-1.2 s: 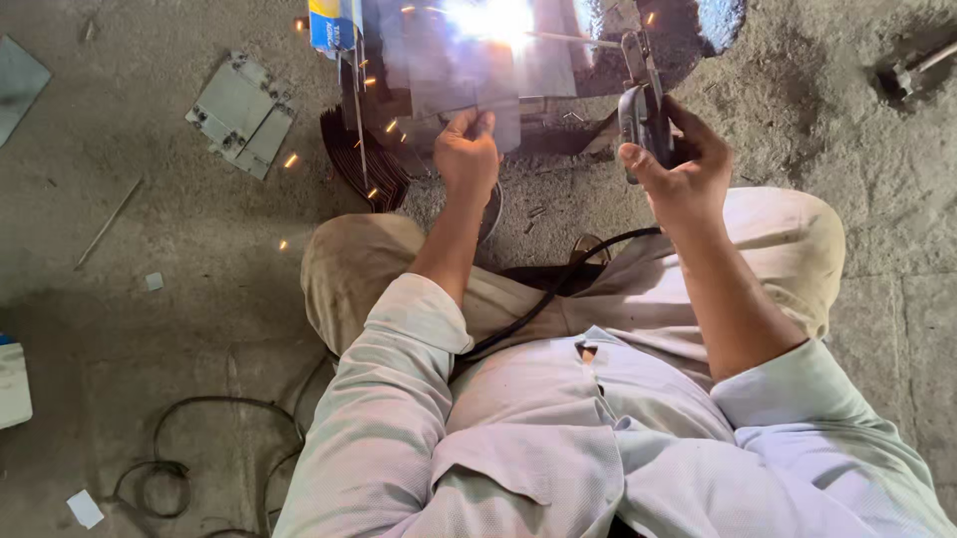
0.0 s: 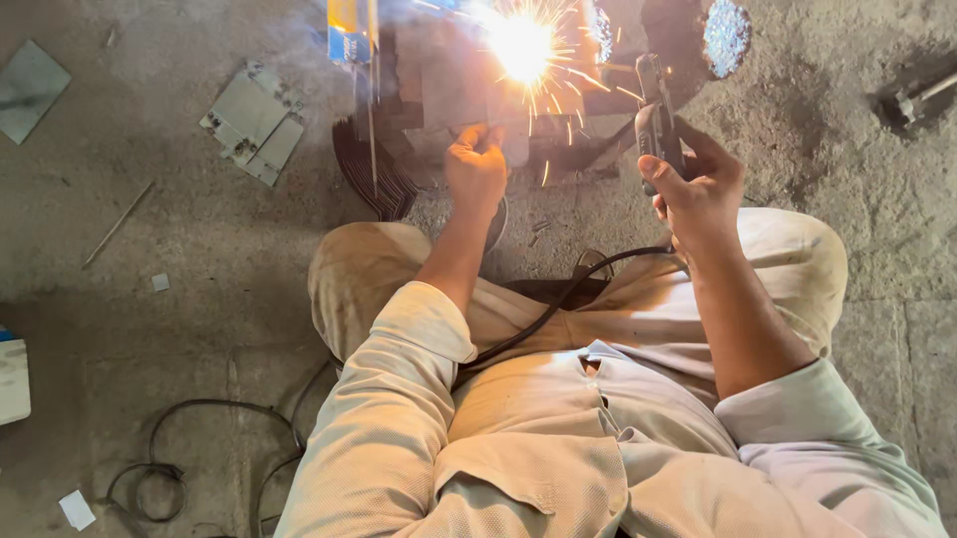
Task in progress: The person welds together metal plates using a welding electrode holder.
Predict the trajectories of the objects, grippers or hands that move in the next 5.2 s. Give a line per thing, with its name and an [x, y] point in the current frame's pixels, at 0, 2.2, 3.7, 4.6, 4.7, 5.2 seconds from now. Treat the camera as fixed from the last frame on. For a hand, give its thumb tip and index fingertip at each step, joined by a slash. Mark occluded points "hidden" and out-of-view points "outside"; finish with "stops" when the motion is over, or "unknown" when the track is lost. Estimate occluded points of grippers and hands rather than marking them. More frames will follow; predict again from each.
black welding electrode holder: [658, 131] hidden [474, 217] [483, 207] stops
curved metal plate with bent strip: [478, 87] [488, 111] [556, 64] [548, 88] stops
left hand: [499, 128]/[494, 127] [509, 164]/[502, 164] [568, 150]/[561, 169] [569, 162]/[560, 182] [568, 162]/[559, 181] [573, 166]/[561, 189]
right hand: [641, 160]/[666, 118] [619, 172]/[623, 154] [476, 247]/[482, 169] [482, 233]/[490, 151] stops

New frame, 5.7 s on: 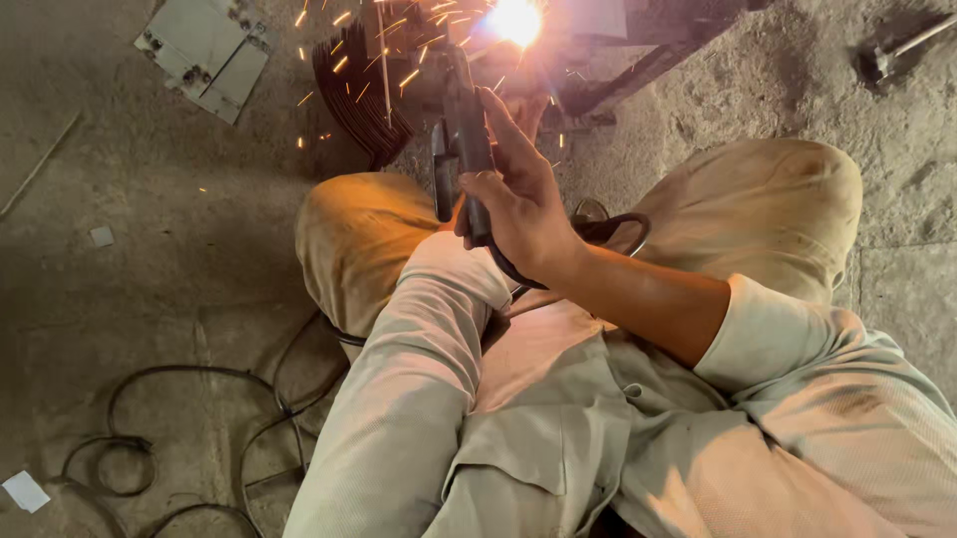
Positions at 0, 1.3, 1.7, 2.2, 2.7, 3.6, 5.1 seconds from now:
black welding electrode holder: [467, 142] [486, 141] [864, 104] [719, 124] [694, 125] [685, 127] [684, 125]
curved metal plate with bent strip: [531, 21] [523, 44] [527, 43] [529, 45] [526, 48] [520, 55] [522, 57]
left hand: [546, 115]/[530, 145] [537, 112]/[522, 147] [512, 126]/[506, 154] [495, 127]/[486, 153] [485, 121]/[483, 143] stops
right hand: [472, 182]/[483, 91] [500, 211]/[523, 89] [890, 86]/[846, 79] [700, 154]/[724, 99] [678, 154]/[699, 106] [672, 157]/[687, 108] [671, 153]/[687, 110]

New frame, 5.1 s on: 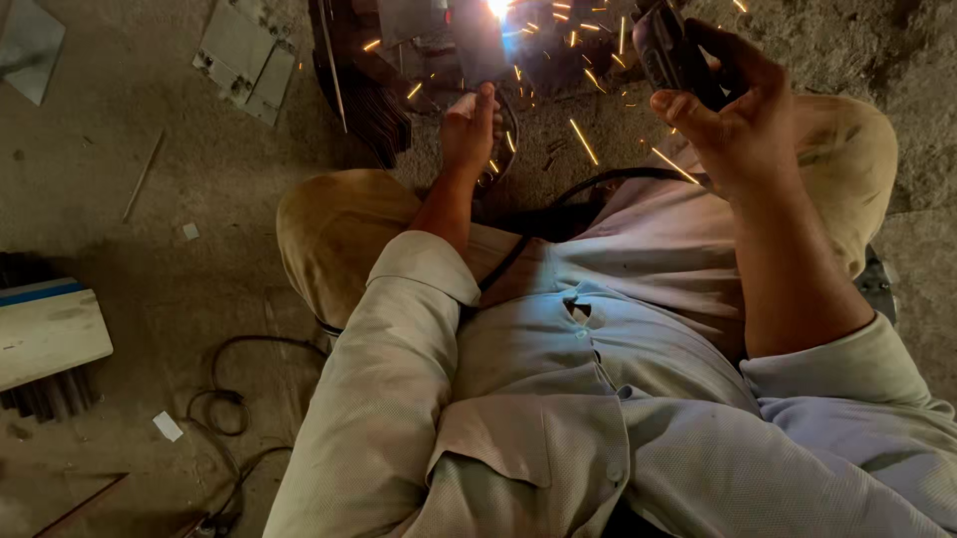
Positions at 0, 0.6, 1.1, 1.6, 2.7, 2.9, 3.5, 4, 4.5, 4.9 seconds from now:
black welding electrode holder: [676, 57] [680, 59] [686, 72] [393, 125] [411, 95] stops
left hand: [486, 86]/[497, 111] [489, 86]/[499, 95] [575, 168]/[561, 153] [430, 143]/[429, 103] [605, 151]/[595, 97] [607, 152]/[597, 97] [610, 150]/[604, 98] [612, 155]/[608, 109] [609, 159]/[605, 110] [609, 162]/[609, 120]
right hand: [660, 96]/[682, 35] [671, 103]/[681, 32] [692, 106]/outside [423, 194]/[392, 157] [429, 123]/[413, 89] [429, 125]/[413, 90] [433, 127]/[412, 96] [435, 124]/[418, 84] [444, 128]/[428, 90] [437, 125]/[415, 94]

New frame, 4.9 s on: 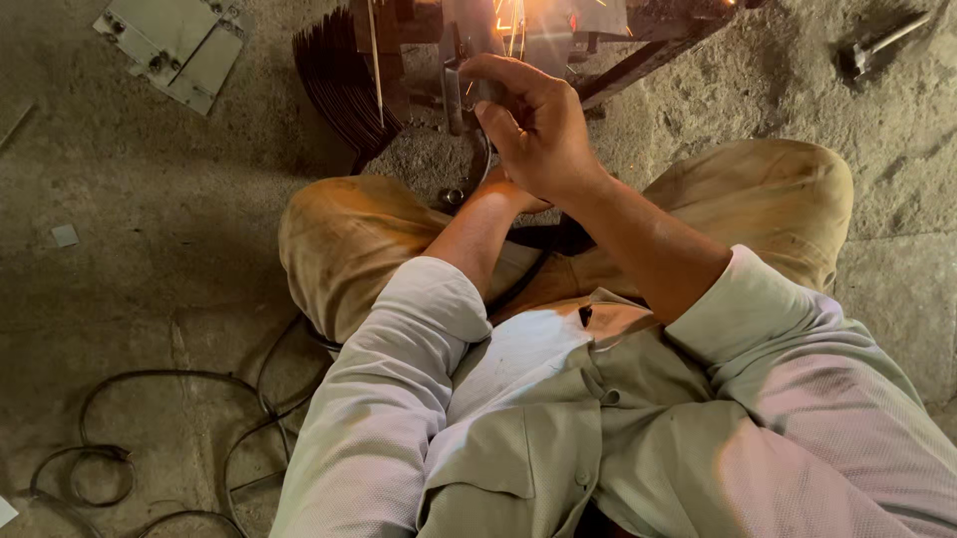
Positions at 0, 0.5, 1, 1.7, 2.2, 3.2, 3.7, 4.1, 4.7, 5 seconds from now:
black welding electrode holder: [471, 69] [470, 75] [483, 86] [483, 87] [486, 87] [489, 88] [659, 64] [679, 84] [642, 89] [653, 91]
left hand: [572, 181]/[572, 145] [571, 176]/[566, 153] [515, 109]/[546, 112] [520, 124]/[542, 123] [535, 131]/[552, 127] [549, 151]/[561, 140] [537, 208]/[521, 188] [513, 216]/[496, 203] [495, 218]/[479, 205] [497, 219]/[483, 207]
right hand: [486, 107]/[469, 73] [488, 102]/[474, 65] [488, 139]/[472, 105] [496, 139]/[480, 101] [498, 134]/[484, 107] [501, 134]/[481, 102] [651, 87]/outside [677, 115]/[685, 75] [612, 129]/[653, 78] [626, 127]/[661, 78]

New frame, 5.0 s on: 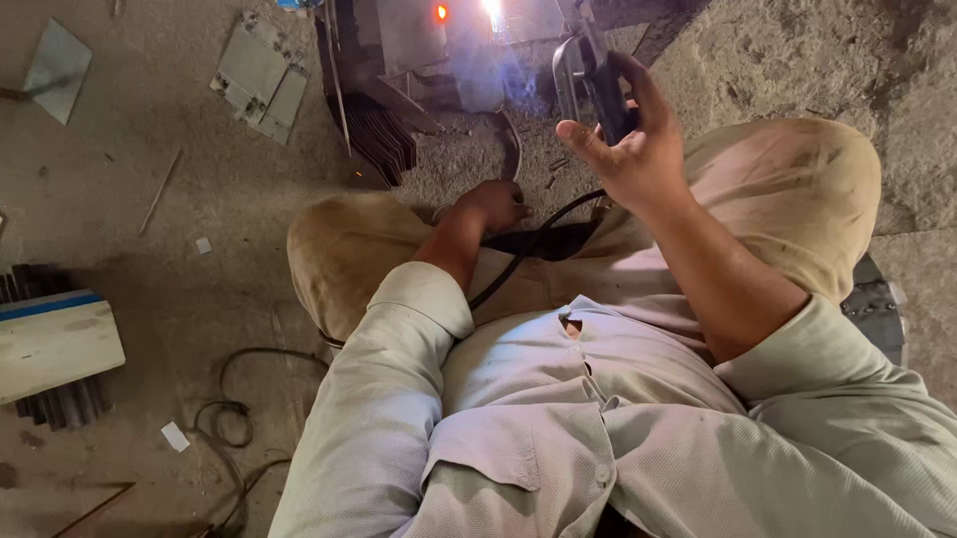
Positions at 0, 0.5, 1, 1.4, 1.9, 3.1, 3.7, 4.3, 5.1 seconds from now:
black welding electrode holder: [592, 81] [589, 85] [589, 84] [586, 81] [592, 77] [681, 22] outside outside outside
curved metal plate with bent strip: [470, 30] [470, 30] [470, 30] [470, 30] [470, 30] [453, 34] outside outside outside
left hand: [528, 215]/[518, 204] [527, 213]/[515, 200] [524, 213]/[515, 199] [527, 214]/[516, 205] [529, 212]/[516, 199] [432, 125]/[481, 133] [393, 51]/[427, 82] [495, 184]/[479, 173] [490, 168]/[472, 166]
right hand: [561, 130]/[608, 60] [560, 129]/[604, 62] [562, 131]/[602, 61] [562, 130]/[606, 61] [569, 127]/[605, 60] [699, 34]/[685, 31] outside outside outside

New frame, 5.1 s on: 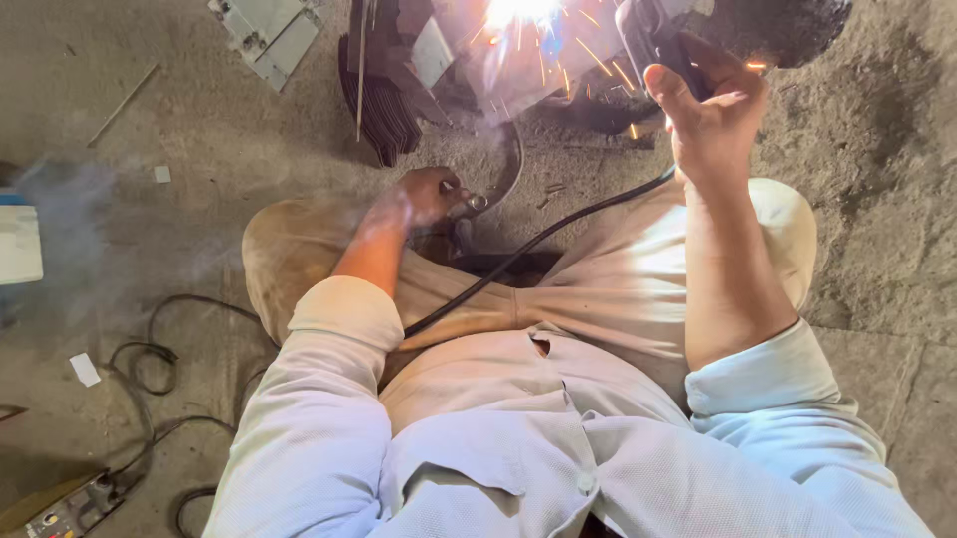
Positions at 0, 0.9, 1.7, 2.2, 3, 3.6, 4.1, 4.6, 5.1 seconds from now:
black welding electrode holder: [655, 45] [646, 52] [652, 51] [650, 55] [918, 198] hidden hidden hidden hidden
curved metal plate with bent strip: [526, 45] [526, 45] [526, 45] [526, 45] [526, 45] [468, 77] [435, 92] outside outside
left hand: [466, 194]/[451, 185] [460, 201]/[446, 175] [460, 194]/[449, 183] [469, 190]/[456, 182] [470, 189]/[459, 179] [426, 90]/[448, 113] [481, 1]/[521, 51] [853, 111]/[784, 225] outside
right hand: [652, 69]/[670, 36] [644, 81]/[662, 50] [653, 76]/[675, 40] [640, 82]/[665, 42] [945, 199]/[878, 180] [813, 309]/[790, 315] [954, 227]/outside outside outside

